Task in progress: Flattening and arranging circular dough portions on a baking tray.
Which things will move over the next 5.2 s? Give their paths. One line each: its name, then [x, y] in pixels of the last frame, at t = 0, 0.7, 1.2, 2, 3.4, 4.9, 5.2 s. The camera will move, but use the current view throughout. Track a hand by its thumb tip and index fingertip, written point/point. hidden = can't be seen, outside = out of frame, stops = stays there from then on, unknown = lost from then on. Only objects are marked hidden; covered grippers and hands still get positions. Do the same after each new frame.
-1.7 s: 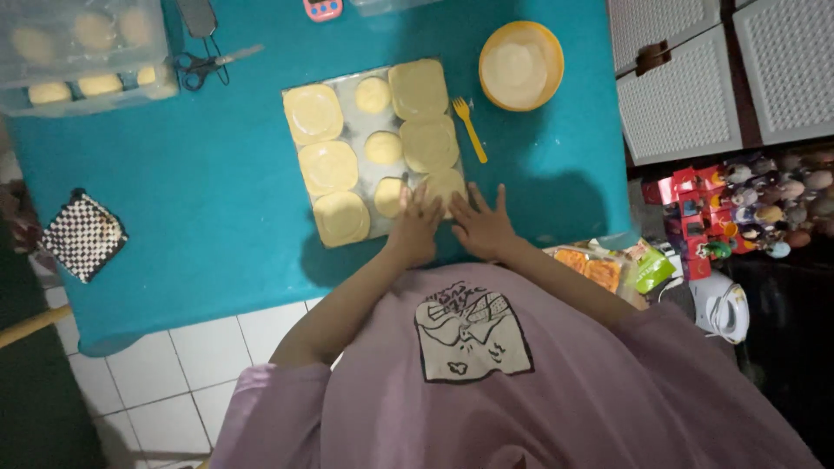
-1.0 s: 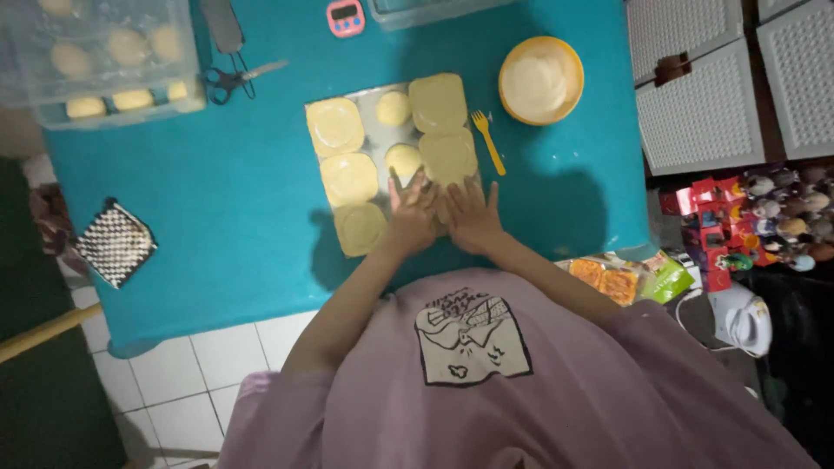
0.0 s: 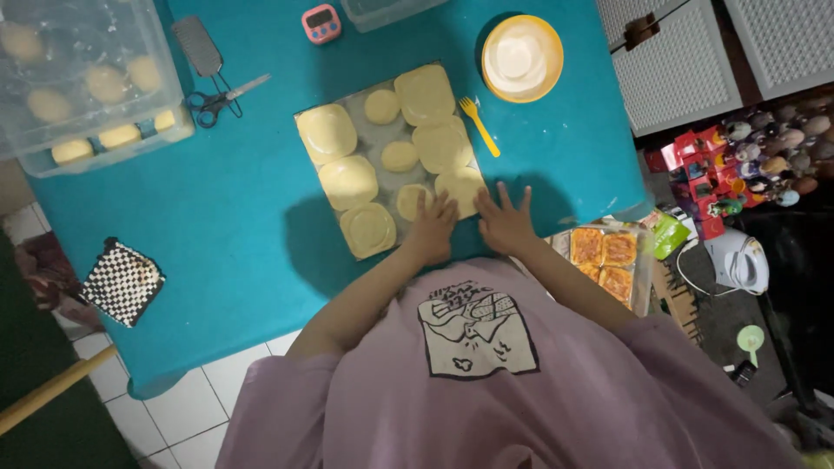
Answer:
pale yellow dough portion: [460, 191] [462, 191] [472, 202] [472, 202] [483, 188] stops
left hand: [446, 241]/[456, 208] [456, 217]/[447, 188] [452, 186]/[448, 184] [469, 239]/[465, 206] [454, 250]/[449, 215] [481, 254]/[479, 205] [486, 254]/[485, 204]
right hand: [482, 223]/[477, 196] [476, 200]/[467, 179] [483, 182]/[481, 174] [503, 222]/[497, 204] [465, 228]/[464, 195] [505, 225]/[495, 195] [512, 229]/[496, 205]

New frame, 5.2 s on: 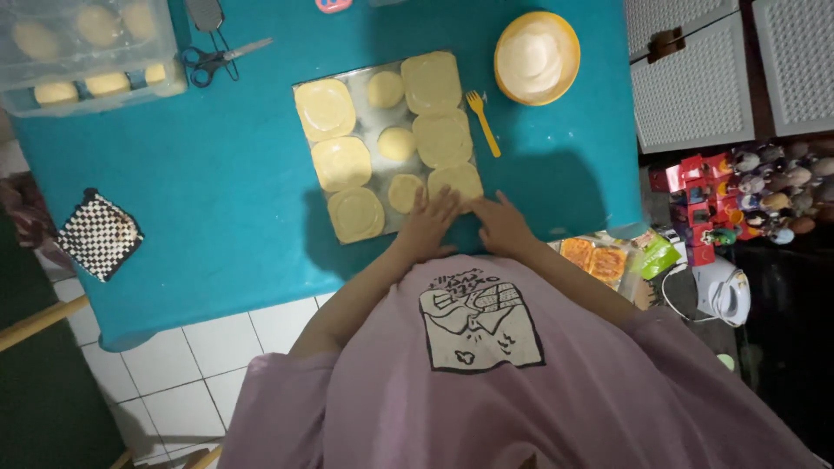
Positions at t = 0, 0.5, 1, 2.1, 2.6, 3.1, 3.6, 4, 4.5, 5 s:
yellow plastic fork: [483, 124] [483, 124] [483, 124] [483, 124] [483, 124] [483, 124] [483, 124] [483, 124] [477, 171] [473, 202]
small translucent plastic bowl: [537, 59] [537, 59] [537, 59] [522, 72] [487, 131] [444, 192] [446, 188] [524, 65] stops
pale yellow dough portion: [455, 188] [448, 196] [444, 199] stops
left hand: [452, 252]/[457, 202] [452, 237]/[439, 190] [444, 229]/[432, 182] [466, 248]/[463, 202] [406, 196]/[397, 170] [438, 186]/[429, 152] [446, 187]/[434, 151] [323, 195]/[293, 176] [320, 219]/[294, 203] [310, 212]/[294, 194]
right hand: [481, 231]/[468, 204] [459, 206]/[462, 175] [451, 208]/[445, 183] [503, 87]/[512, 70] [479, 170]/[480, 155] [447, 225]/[440, 209] [449, 216]/[444, 209] [498, 89]/[512, 75] [471, 139]/[472, 119] [454, 189]/[458, 175]

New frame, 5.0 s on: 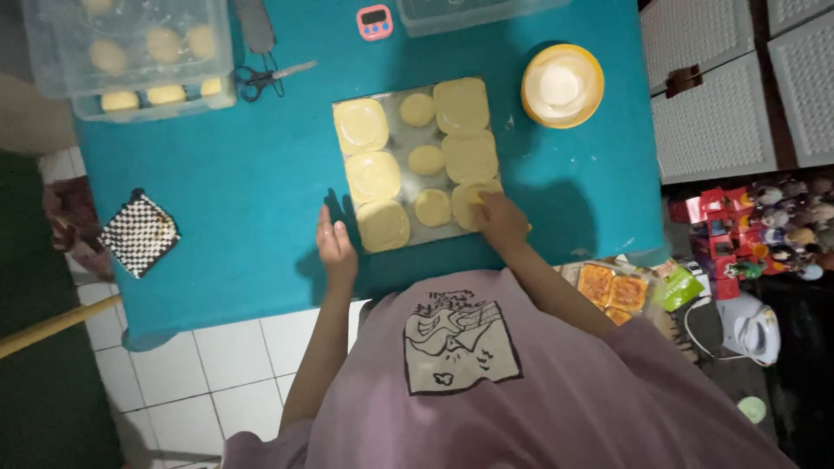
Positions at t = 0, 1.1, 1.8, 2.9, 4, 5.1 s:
yellow plastic fork: [502, 212] [513, 206] [496, 204] [497, 112] [491, 96] [491, 96]
pale yellow dough portion: [417, 109] [417, 109] [417, 109] [417, 109] outside outside
left hand: [337, 222]/[323, 205] [331, 224]/[323, 210] [328, 249]/[326, 237] [286, 162]/[289, 151] [291, 120]/[296, 112] [359, 52]/[352, 18]
right hand: [474, 205]/[478, 192] [487, 198]/[492, 189] [474, 206]/[474, 195] [482, 103]/[497, 86] [380, 75]/[391, 41] [371, 39]/[364, 9]

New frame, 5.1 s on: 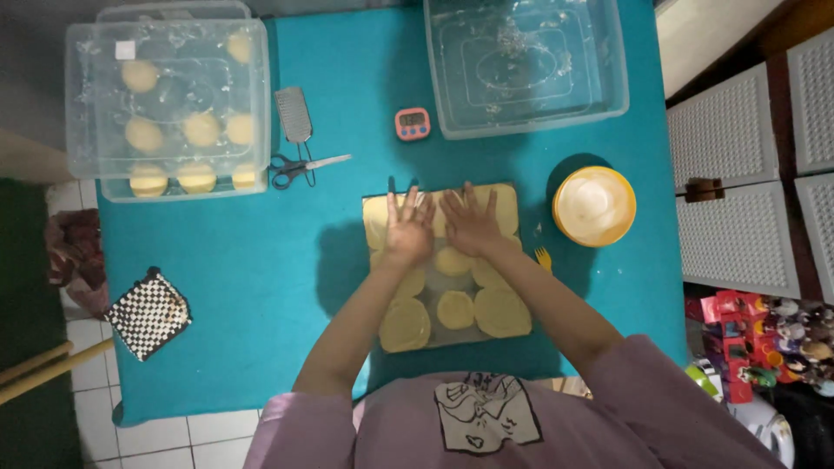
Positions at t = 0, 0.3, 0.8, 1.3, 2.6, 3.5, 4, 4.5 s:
left hand: [435, 232]/[432, 203] [438, 226]/[435, 198] [434, 247]/[431, 225] [406, 221]/[400, 195] [443, 260]/[437, 232] [443, 232]/[443, 200] [445, 251]/[442, 223] [437, 229]/[433, 199]
right hand: [448, 225]/[444, 197] [448, 226]/[450, 197] [428, 219]/[428, 195] [420, 219]/[421, 196] [445, 252]/[454, 225] [456, 227]/[458, 201] [458, 238]/[460, 212] [435, 221]/[440, 196]

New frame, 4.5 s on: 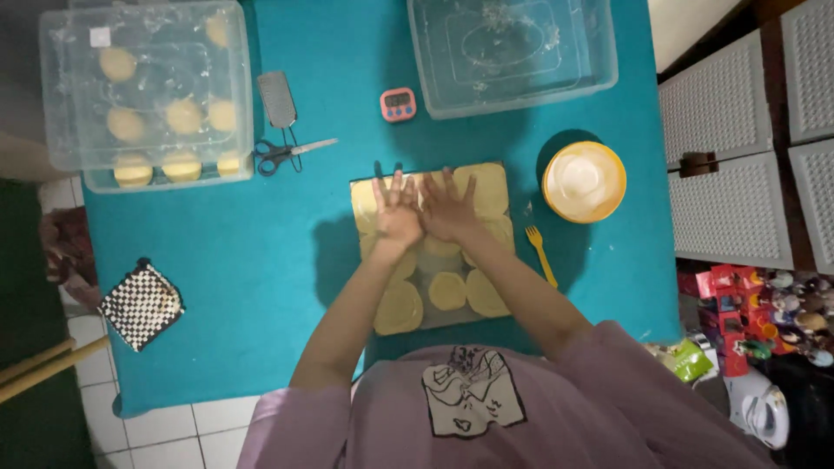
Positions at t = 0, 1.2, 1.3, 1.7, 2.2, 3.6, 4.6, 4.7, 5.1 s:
small translucent plastic bowl: [585, 181] [585, 181] [585, 181] [585, 181] [585, 181] [459, 201] [446, 199] stops
left hand: [422, 216]/[418, 185] [417, 291]/[424, 256] [418, 286]/[424, 247] [402, 282]/[401, 233] [401, 285]/[399, 271] [336, 252]/[327, 236] [418, 214]/[419, 198] [448, 201]/[439, 177] [459, 196]/[445, 172]
right hand: [419, 208]/[424, 182] [404, 204]/[412, 174] [408, 219]/[416, 189] [438, 214]/[446, 188] [500, 171]/[511, 134] [444, 231]/[448, 222] [436, 226]/[436, 213] [436, 235]/[435, 215] [437, 231]/[437, 206]

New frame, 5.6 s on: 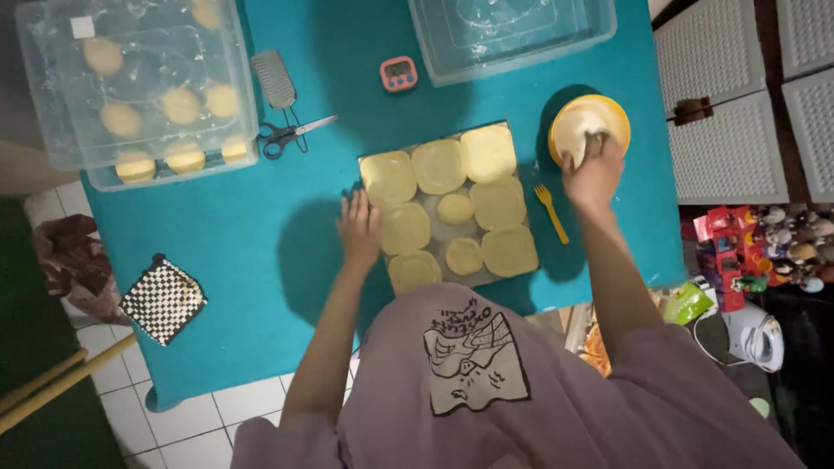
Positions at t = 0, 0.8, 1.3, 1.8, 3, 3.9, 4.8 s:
yellow plastic fork: [553, 212] [436, 154] [431, 157] [439, 169] [444, 157] [498, 162] [540, 180]
left hand: [376, 210]/[364, 189] [388, 252]/[361, 229] [384, 260]/[365, 236] [384, 256]/[363, 229] [383, 256]/[363, 230] [382, 260]/[364, 229] [395, 264]/[367, 230]
right hand: [564, 156]/[589, 135] [428, 156]/[432, 140] [423, 161]/[426, 147] [430, 173]/[437, 167] [435, 159]/[442, 148] [486, 150]/[495, 136] [428, 233]/[435, 198]

